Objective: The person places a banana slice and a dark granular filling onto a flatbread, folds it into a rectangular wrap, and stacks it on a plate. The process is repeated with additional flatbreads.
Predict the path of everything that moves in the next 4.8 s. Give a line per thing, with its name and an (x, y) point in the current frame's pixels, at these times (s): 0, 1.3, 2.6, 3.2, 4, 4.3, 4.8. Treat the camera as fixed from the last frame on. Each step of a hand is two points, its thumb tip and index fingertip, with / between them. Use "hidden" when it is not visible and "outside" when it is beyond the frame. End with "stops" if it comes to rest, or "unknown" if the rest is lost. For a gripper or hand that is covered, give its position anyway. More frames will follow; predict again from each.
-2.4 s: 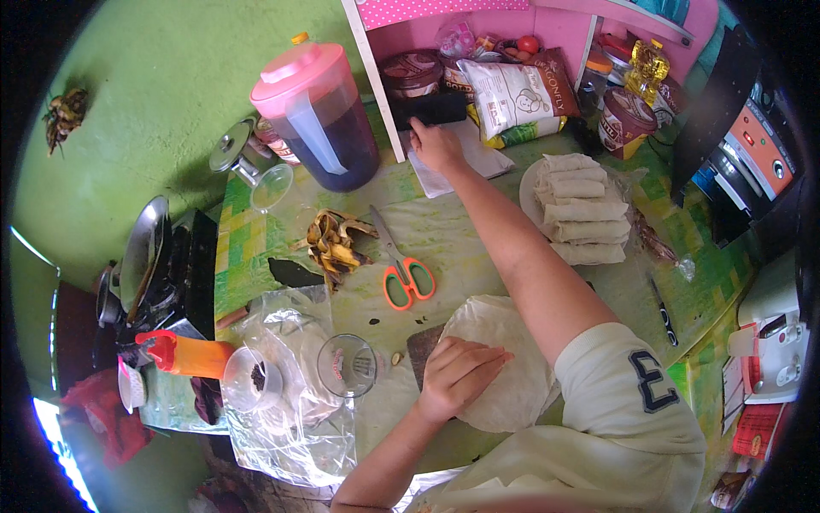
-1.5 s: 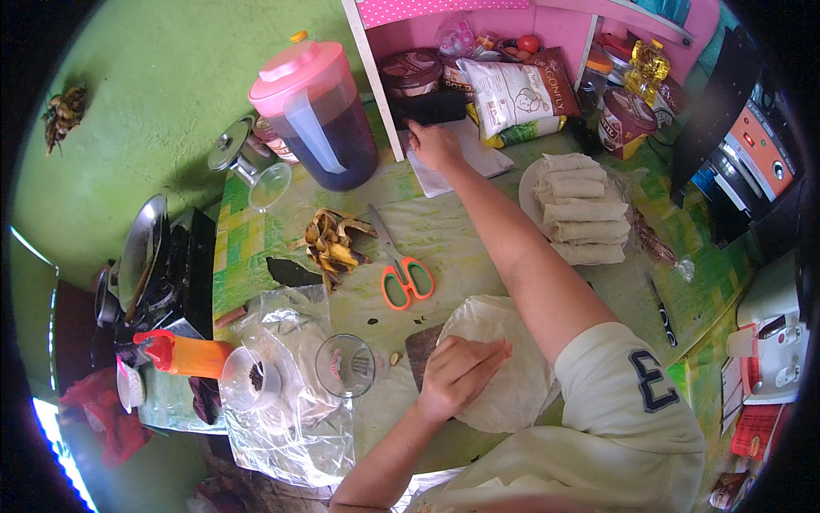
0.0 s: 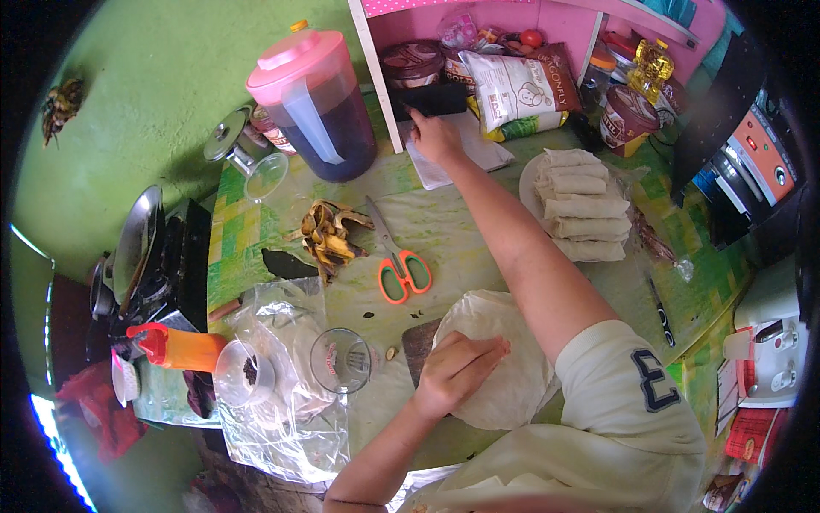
right hand: (412, 131)/(410, 112) (415, 132)/(403, 107) (413, 129)/(418, 109) (415, 128)/(423, 116) (423, 127)/(435, 119) (429, 124)/(451, 97) (427, 125)/(451, 95)

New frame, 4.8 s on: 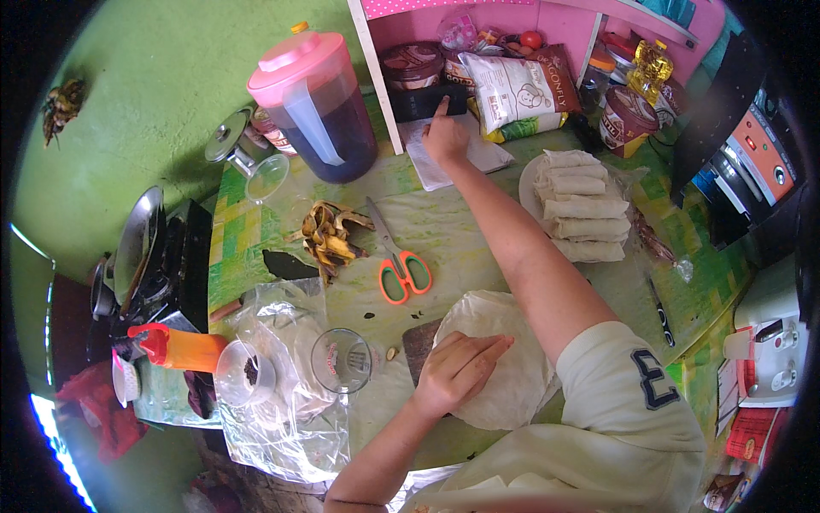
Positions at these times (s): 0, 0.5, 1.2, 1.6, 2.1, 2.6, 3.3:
black smartphone: (430, 103) (430, 103) (429, 121) (432, 120) stops
left hand: (489, 358)/(505, 338) (488, 359)/(504, 340) (490, 362)/(499, 342) (489, 365)/(499, 341) (496, 379)/(506, 350) stops
right hand: (427, 127)/(451, 96) (427, 128)/(446, 105) (440, 118)/(454, 102) (459, 117)/(455, 103) (462, 118)/(451, 103) (467, 135)/(445, 106) (469, 137)/(439, 96)

